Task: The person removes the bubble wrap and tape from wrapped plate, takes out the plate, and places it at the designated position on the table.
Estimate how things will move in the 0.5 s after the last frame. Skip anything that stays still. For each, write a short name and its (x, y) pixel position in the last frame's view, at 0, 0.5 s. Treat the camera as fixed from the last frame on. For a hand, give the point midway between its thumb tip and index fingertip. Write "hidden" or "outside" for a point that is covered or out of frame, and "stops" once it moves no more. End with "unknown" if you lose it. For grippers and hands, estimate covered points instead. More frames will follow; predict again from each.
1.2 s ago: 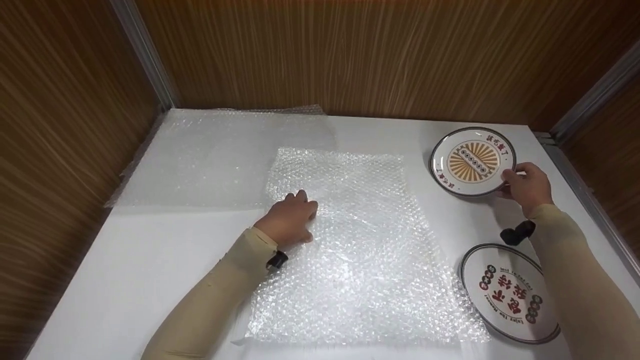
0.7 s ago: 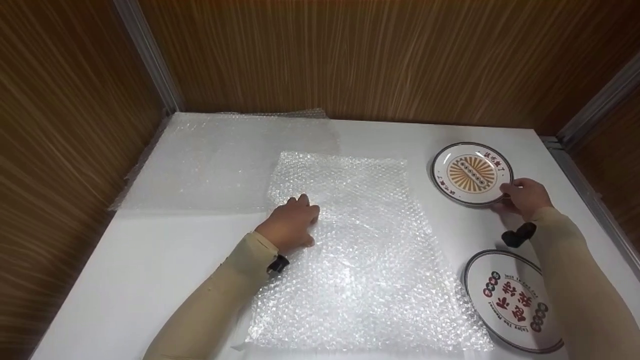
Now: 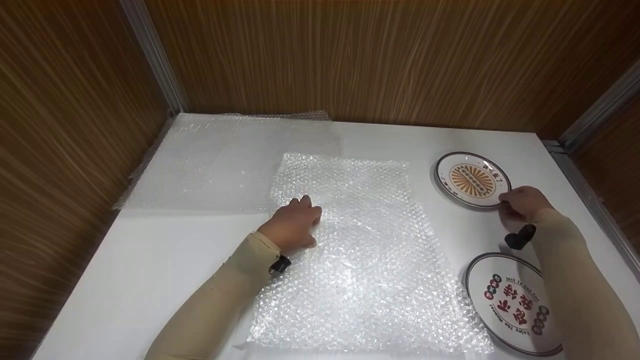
right hand: (509, 195) (526, 178)

